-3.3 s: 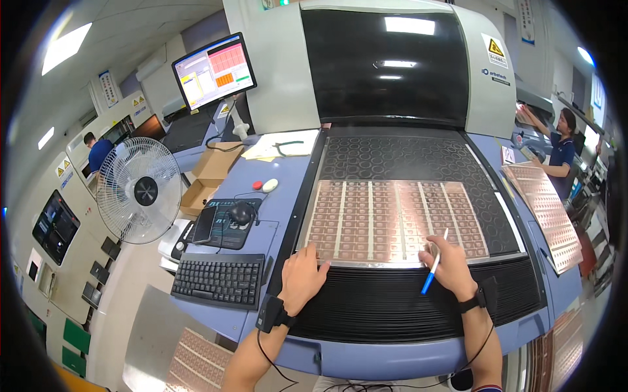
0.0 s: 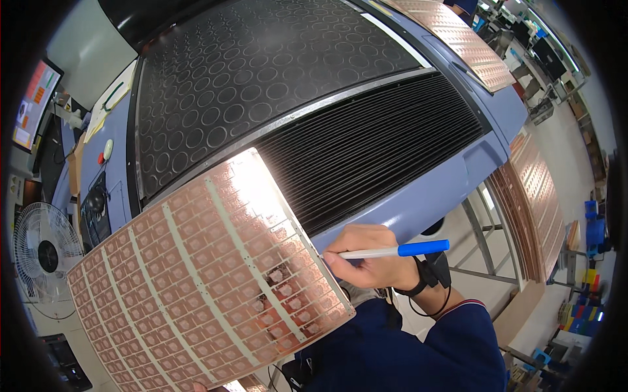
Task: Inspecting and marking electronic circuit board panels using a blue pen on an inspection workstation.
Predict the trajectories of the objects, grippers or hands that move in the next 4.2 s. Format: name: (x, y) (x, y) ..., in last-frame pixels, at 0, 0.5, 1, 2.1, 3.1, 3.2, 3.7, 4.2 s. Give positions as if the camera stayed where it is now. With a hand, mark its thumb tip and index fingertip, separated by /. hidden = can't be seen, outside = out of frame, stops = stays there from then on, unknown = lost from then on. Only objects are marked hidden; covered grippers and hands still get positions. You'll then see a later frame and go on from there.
white pen with blue cap: (388, 252) (391, 256) (390, 261) (421, 219) (514, 213) (509, 213) (499, 273) (536, 317)
copper circuit board panel: (538, 196) (538, 196) (538, 196) hidden (534, 202) (534, 202) (528, 225) (574, 218)
right hand: (327, 257)/(330, 258) (325, 259)/(328, 260) (326, 262)/(332, 264) (380, 233)/(383, 233) (516, 209)/(524, 210) (512, 210)/(521, 211) (508, 254)/(503, 249) (552, 283)/(550, 283)

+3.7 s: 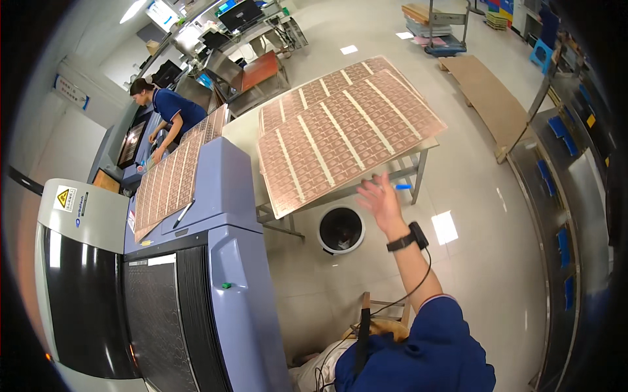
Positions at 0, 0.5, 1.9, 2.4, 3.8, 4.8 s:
white pen with blue cap: (400, 187) (434, 200) (218, 354) (148, 366) (208, 358) outside
copper circuit board panel: (348, 139) (267, 120) (145, 388) outside (172, 377) (149, 384)
right hand: (376, 177)/(376, 174) (385, 161)/(386, 164) (194, 363)/(196, 352) (141, 370)/(120, 357) (205, 365)/(200, 354) outside

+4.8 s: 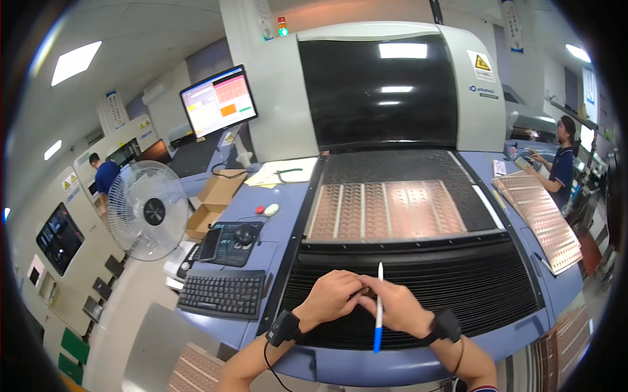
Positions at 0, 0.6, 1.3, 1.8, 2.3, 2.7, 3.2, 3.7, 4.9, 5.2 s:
white pen with blue cap: (379, 309) (364, 316) (368, 325) (376, 328) (371, 332) (371, 332) (358, 333) (360, 331) (350, 288) (356, 280)
left hand: (360, 296)/(362, 286) (347, 309)/(350, 304) (349, 319)/(346, 316) (359, 323)/(354, 319) (352, 322)/(346, 322) (353, 322)/(346, 322) (344, 321)/(337, 321) (345, 320)/(337, 319) (348, 310)/(337, 312) (339, 304)/(331, 305)
right hand: (361, 302)/(360, 281) (352, 315)/(355, 309) (354, 317)/(361, 315) (358, 320)/(367, 317) (354, 322)/(367, 320) (355, 322)/(367, 319) (347, 321)/(355, 316) (347, 319)/(361, 317) (335, 313)/(345, 308) (336, 308)/(347, 306)

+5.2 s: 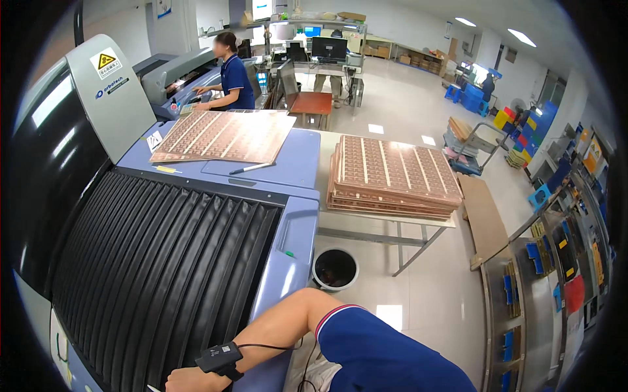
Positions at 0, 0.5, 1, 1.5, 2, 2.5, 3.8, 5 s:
white pen with blue cap: (153, 388) (148, 383) (152, 386) (150, 380) (140, 325) (166, 311) (191, 331) (192, 336)
copper circuit board panel: hidden hidden hidden (81, 268) (121, 320) (118, 320) (123, 325) (123, 326)
right hand: outside outside outside outside/(160, 389) (134, 317)/(130, 303) (154, 312)/(143, 302) (176, 337)/(169, 322) (179, 343)/(172, 327)

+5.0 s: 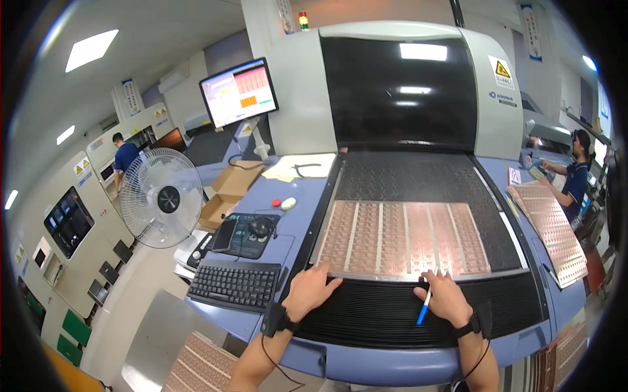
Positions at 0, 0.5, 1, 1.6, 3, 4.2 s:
white pen with blue cap: (427, 301) (417, 299) (416, 300) (419, 300) (423, 327) (407, 328)
left hand: (339, 281)/(327, 270) (222, 307)/(219, 295) (222, 311)/(214, 297) (260, 296)/(253, 280) (391, 328)/(393, 321) (377, 316)/(379, 313)
right hand: (418, 292)/(425, 281) (410, 293)/(422, 280) (409, 296)/(419, 274) (408, 296)/(419, 281) (399, 329)/(402, 304) (395, 321)/(387, 301)

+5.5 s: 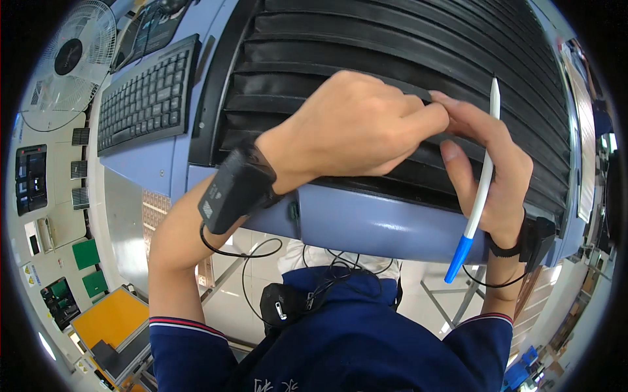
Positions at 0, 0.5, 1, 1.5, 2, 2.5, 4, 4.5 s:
white pen with blue cap: (482, 186) (468, 178) (447, 178) (445, 162) (452, 160) (463, 147) (487, 92) (534, 271)
copper circuit board panel: hidden hidden hidden hidden hidden hidden outside (245, 145)
left hand: (410, 132)/(423, 126) (403, 135)/(408, 130) (399, 147)/(393, 144) (397, 141)/(398, 134) (398, 144)/(406, 131) (409, 138)/(410, 124) outside (168, 251)/(171, 237)
right hand: (447, 143)/(445, 104) (436, 145)/(435, 102) (423, 151)/(425, 114) (417, 150)/(419, 113) (427, 146)/(423, 111) (433, 139)/(429, 108) (479, 80)/(491, 61) (547, 257)/(514, 204)

